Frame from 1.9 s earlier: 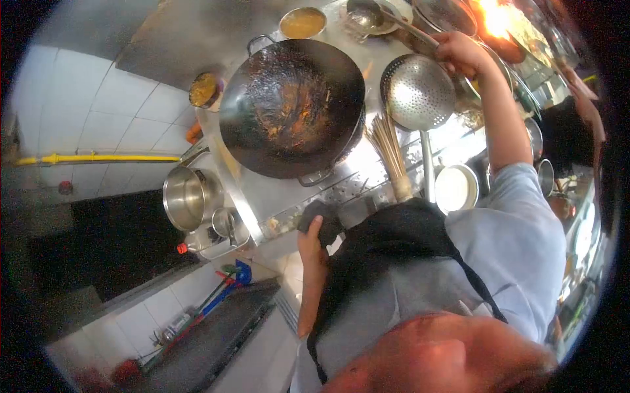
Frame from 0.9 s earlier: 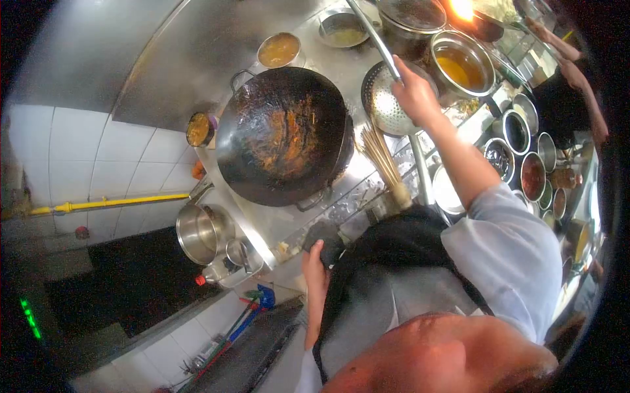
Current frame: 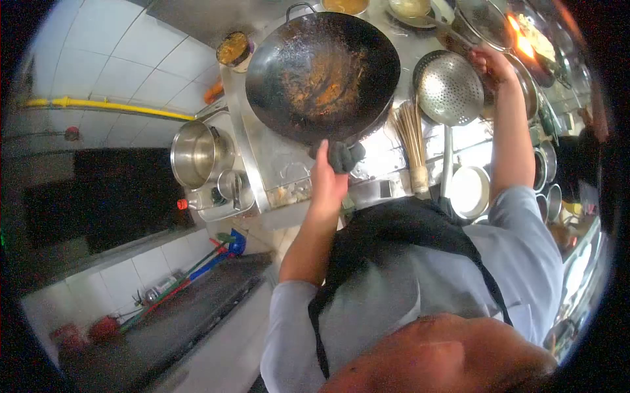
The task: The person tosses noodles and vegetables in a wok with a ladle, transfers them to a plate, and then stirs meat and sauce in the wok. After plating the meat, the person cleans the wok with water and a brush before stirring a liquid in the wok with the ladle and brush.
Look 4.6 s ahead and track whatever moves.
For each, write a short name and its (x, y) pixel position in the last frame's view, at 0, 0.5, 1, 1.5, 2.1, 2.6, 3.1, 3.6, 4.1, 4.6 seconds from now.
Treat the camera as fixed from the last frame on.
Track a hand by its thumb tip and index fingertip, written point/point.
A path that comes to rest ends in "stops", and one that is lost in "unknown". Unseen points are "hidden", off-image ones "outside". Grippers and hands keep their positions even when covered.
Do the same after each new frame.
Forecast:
long steel ladle with wooden handle: (440, 28) (442, 76) (443, 19) (425, 21) (449, 69) (428, 73) (424, 17) (438, 35) (411, 103) (294, 129)
dark gray cloth: (341, 156) (342, 153) (314, 227) (305, 264) (342, 157) (314, 208) (309, 208) (307, 213) stops
bamboo wok brush: (412, 145) (412, 145) (412, 145) (412, 145) (412, 145) (412, 145) (412, 145) (412, 145) (412, 145) (410, 132)
left hand: (325, 141)/(339, 138) (327, 136)/(340, 135) (317, 224)/(313, 220) (307, 257)/(298, 255) (328, 142)/(339, 140) (316, 208)/(312, 201) (314, 210)/(300, 210) (338, 184)/(327, 171) (367, 211)/(365, 194) (291, 183)/(289, 174)
right hand: (476, 41)/(474, 48) (470, 155)/(471, 124) (460, 58)/(462, 51) (452, 6)/(445, 7) (502, 121)/(487, 107) (455, 145)/(460, 126) (430, 23)/(431, 28) (469, 44)/(467, 50) (455, 166)/(451, 156) (388, 175)/(397, 156)

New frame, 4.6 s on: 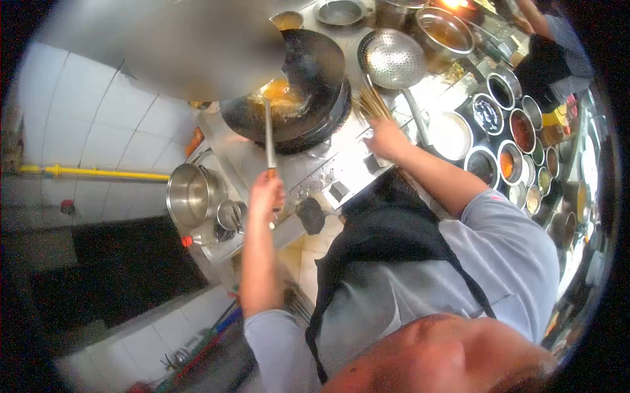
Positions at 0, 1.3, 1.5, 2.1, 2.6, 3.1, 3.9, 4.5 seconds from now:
long steel ladle with wooden handle: (270, 128) (232, 88) (232, 83) (238, 81) (268, 100) (229, 93) (181, 184) (180, 174)
bamboo wok brush: (374, 108) (287, 78) (304, 83) (292, 69) (283, 40) (297, 66) (290, 89) (266, 82)
left hand: (281, 177)/(278, 171) (231, 162)/(230, 152) (225, 158)/(223, 141) (215, 158)/(215, 153) (276, 191)/(271, 197) (291, 177)/(288, 187) (216, 206)/(221, 212) (219, 217)/(214, 223)
right hand: (365, 139)/(367, 122) (300, 59)/(298, 60) (319, 57)/(315, 58) (308, 46)/(304, 44) (319, 19)/(301, 10) (323, 54)/(300, 37) (296, 81)/(299, 79) (285, 80)/(287, 77)

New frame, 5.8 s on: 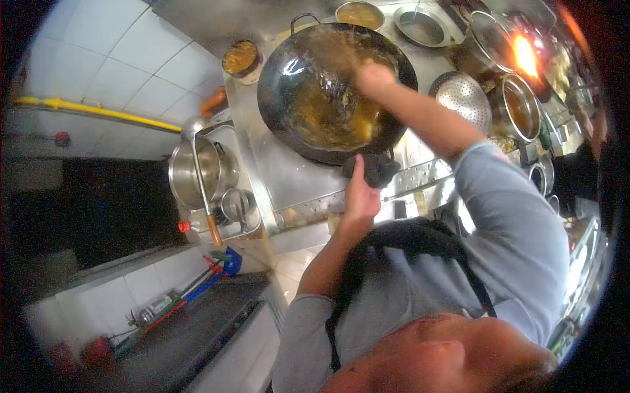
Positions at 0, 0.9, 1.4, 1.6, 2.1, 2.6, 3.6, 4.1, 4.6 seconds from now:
dark gray cloth: (373, 170) (368, 179) (356, 171) (353, 171) (362, 172) stops
bamboo wok brush: (343, 57) (351, 59) (393, 79) (403, 109) (369, 103) (356, 130) (355, 121) stops
left hand: (361, 159)/(373, 154) (362, 165)/(367, 161) (348, 159)/(351, 158) (343, 159)/(352, 161) (359, 157)/(362, 157) (362, 160)/(361, 158) (361, 161)/(357, 159) (352, 159)/(358, 159) (355, 160)/(358, 162)
right hand: (364, 81)/(360, 70) (382, 78)/(381, 73) (434, 89)/(426, 81) (444, 104)/(442, 100) (400, 96)/(398, 90) (381, 115)/(374, 107) (386, 106)/(376, 97) (391, 107)/(375, 97) (384, 108)/(378, 96)

